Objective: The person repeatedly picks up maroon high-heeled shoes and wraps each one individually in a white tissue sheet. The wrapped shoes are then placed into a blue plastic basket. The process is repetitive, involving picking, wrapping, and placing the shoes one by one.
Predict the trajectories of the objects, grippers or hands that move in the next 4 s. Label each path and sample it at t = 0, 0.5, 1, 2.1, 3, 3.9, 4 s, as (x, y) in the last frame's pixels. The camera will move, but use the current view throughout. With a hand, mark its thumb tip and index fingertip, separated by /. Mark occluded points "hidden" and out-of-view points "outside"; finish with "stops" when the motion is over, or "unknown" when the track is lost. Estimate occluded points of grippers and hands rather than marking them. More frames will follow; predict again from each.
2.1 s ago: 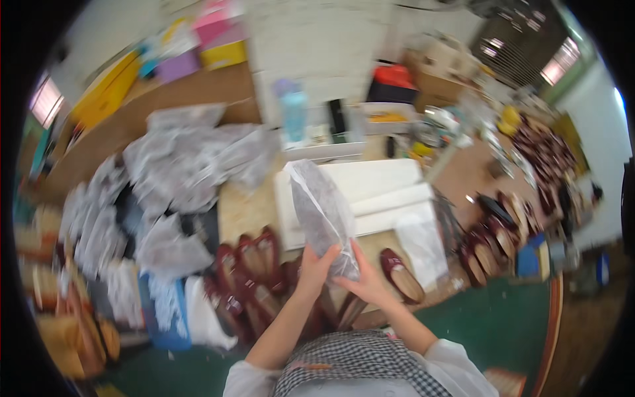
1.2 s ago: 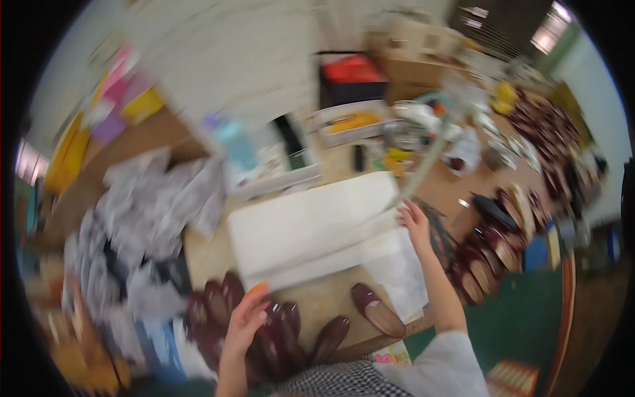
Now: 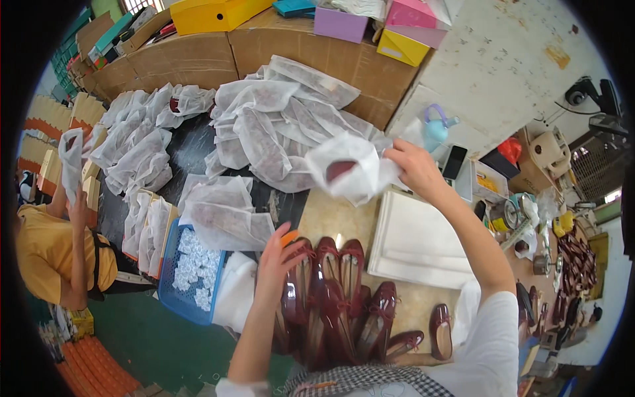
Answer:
maroon shoe in white tissue bag: (347, 169) (328, 239) (393, 244) (382, 283) (209, 188) stops
maroon shoe in white tissue bag: (372, 168) (372, 168) (372, 168) (372, 168) (372, 168) (321, 257) (323, 260)
left hand: (274, 237)/(288, 226) (297, 230)/(318, 210) (395, 336)/(367, 287) (355, 241)/(343, 238) (262, 283)/(258, 275) (284, 234)/(314, 222) (289, 238)/(320, 225)
right hand: (399, 166)/(387, 159) (401, 316)/(404, 297) (393, 300)/(403, 275) (421, 310)/(396, 319) (282, 205)/(277, 185) (387, 303)/(391, 283) (382, 306)/(386, 283)

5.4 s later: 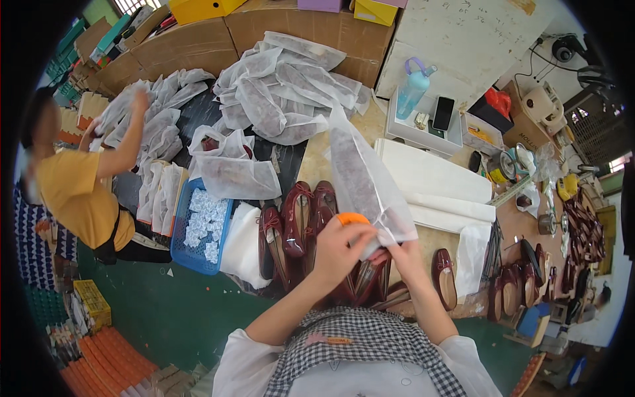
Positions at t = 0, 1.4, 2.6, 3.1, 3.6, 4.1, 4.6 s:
maroon shoe in white tissue bag: (365, 189) (216, 171) (208, 179) stops
maroon shoe in white tissue bag: (261, 106) (261, 106) (340, 156) (340, 159) (332, 169) (314, 163) (342, 166)
left hand: (371, 233)/(367, 221) (254, 207)/(247, 172) (314, 153)/(333, 153) (339, 197)/(335, 186) (298, 131)/(297, 131) (343, 160)/(339, 158) (341, 226)/(339, 205)
right hand: (383, 234)/(382, 222) (266, 182)/(262, 174) (365, 214)/(373, 189) (385, 214)/(368, 209) (408, 214)/(371, 212) (410, 217)/(372, 217) (364, 212)/(381, 177)

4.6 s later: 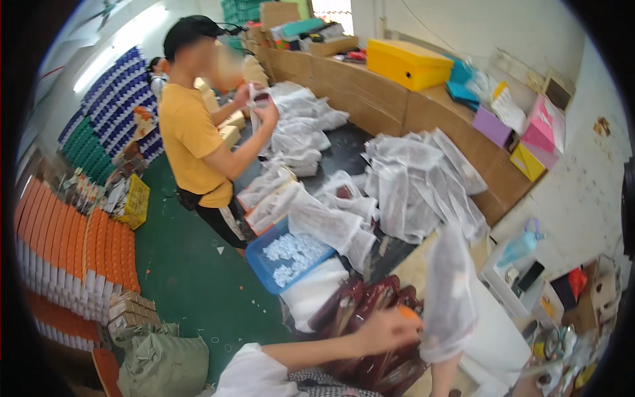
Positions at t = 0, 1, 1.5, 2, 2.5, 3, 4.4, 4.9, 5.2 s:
maroon shoe in white tissue bag: (449, 293) (335, 223) stops
maroon shoe in white tissue bag: (395, 203) (389, 219) (417, 275) (473, 299) (451, 318) (459, 314) (378, 257) (373, 260) (373, 260)
maroon shoe in white tissue bag: hidden hidden (430, 221) (430, 221) (430, 221) (430, 221) (430, 221) (425, 218) (411, 265)
left hand: (412, 333)/(422, 317) (359, 265)/(378, 278) (402, 260)/(423, 264) (429, 350)/(434, 319) (450, 268)/(448, 267) (476, 275)/(477, 270) (374, 295)/(372, 293) (362, 283)/(361, 267) (384, 247)/(399, 250)
right hand: (435, 332)/(463, 313) (411, 245)/(405, 237) (450, 336)/(460, 319) (441, 339)/(445, 329) (467, 362)/(449, 354) (476, 371)/(460, 363) (403, 284)/(404, 274) (416, 232)/(428, 223) (444, 299)/(454, 274)

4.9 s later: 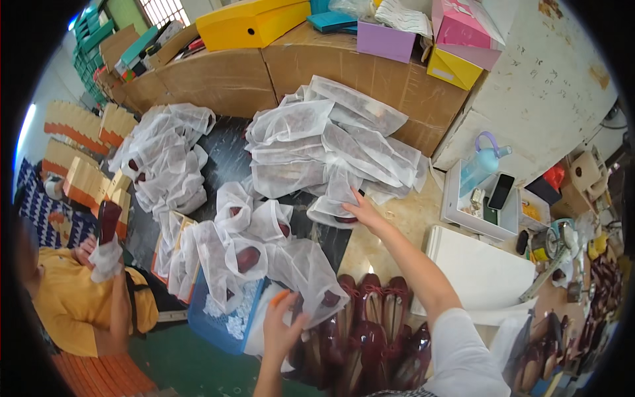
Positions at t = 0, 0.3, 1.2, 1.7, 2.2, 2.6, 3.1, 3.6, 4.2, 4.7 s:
maroon shoe in white tissue bag: (336, 198) (340, 303) (427, 357) (461, 361) (438, 304) (299, 258) (329, 244) stops
maroon shoe in white tissue bag: hidden hidden hidden hidden hidden (377, 161) (385, 156) (359, 302) (418, 307) (425, 328)
left hand: (305, 315)/(294, 296) (302, 271)/(324, 257) (372, 329)/(378, 336) (463, 299)/(441, 298) (466, 352)/(461, 342) (333, 301)/(327, 295) (337, 305)/(335, 292) (336, 282)/(363, 265) (404, 363)/(391, 345) (381, 309)/(373, 304)
right hand: (338, 211)/(347, 190) (409, 304)/(408, 268) (448, 354)/(423, 349) (484, 357)/(460, 361) (468, 346)/(446, 337) (351, 265)/(345, 254) (391, 178)/(397, 169) (444, 336)/(450, 314) (429, 343)/(427, 325) (467, 354)/(439, 360)

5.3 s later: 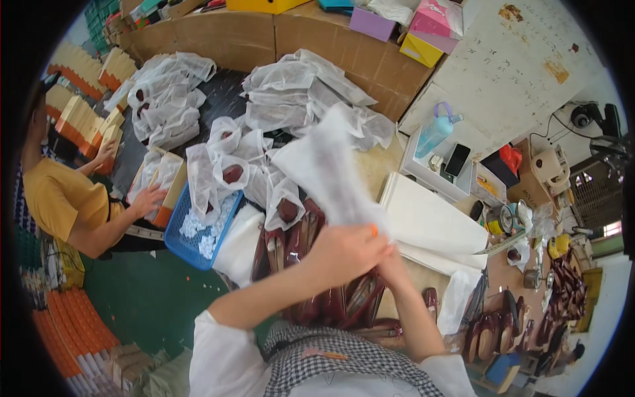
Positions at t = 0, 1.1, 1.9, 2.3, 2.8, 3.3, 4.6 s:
maroon shoe in white tissue bag: (335, 179) (257, 180) stops
maroon shoe in white tissue bag: hidden (313, 162) (373, 189) (342, 240) (311, 233) (333, 232) (266, 159)
left hand: (378, 240)/(369, 234) (295, 167)/(330, 171) (371, 234)/(349, 192) (362, 238)/(366, 243) (360, 242)/(360, 238) (323, 210)/(324, 209) (248, 204)/(246, 198)
right hand: (368, 242)/(362, 225) (345, 172)/(329, 155) (387, 251)/(409, 220) (377, 269)/(403, 234) (354, 283)/(356, 261) (376, 261)/(360, 267) (308, 168)/(308, 158)

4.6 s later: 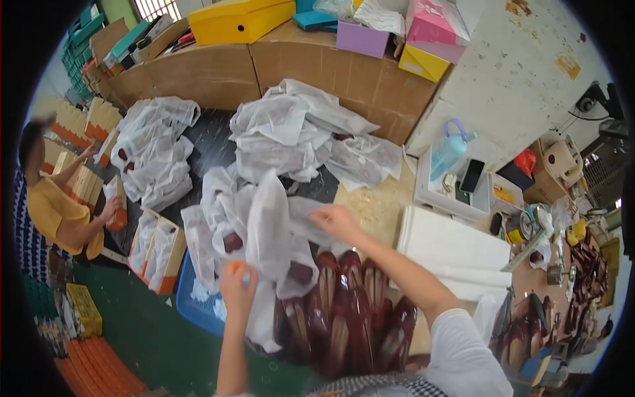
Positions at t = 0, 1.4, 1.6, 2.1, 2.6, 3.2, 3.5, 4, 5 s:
maroon shoe in white tissue bag: (268, 226) hidden hidden (281, 240) stops
maroon shoe in white tissue bag: (357, 165) (331, 250) (334, 253) (359, 248) (385, 244) (390, 276) (383, 271) (378, 277) (399, 243)
left hand: (258, 273)/(254, 269) (313, 255)/(346, 243) (320, 259)/(350, 248) (346, 268)/(349, 245) (394, 332)/(391, 324) (393, 329)/(392, 328) (395, 328)/(394, 325) (394, 289)/(381, 291) (445, 347)/(441, 340)
right hand: (316, 222)/(315, 210) (415, 335)/(430, 309) (413, 340)/(414, 331) (395, 341)/(406, 303) (417, 320)/(405, 302) (426, 325)/(417, 304) (414, 329)/(406, 311) (449, 330)/(411, 325) (455, 323)/(428, 306)

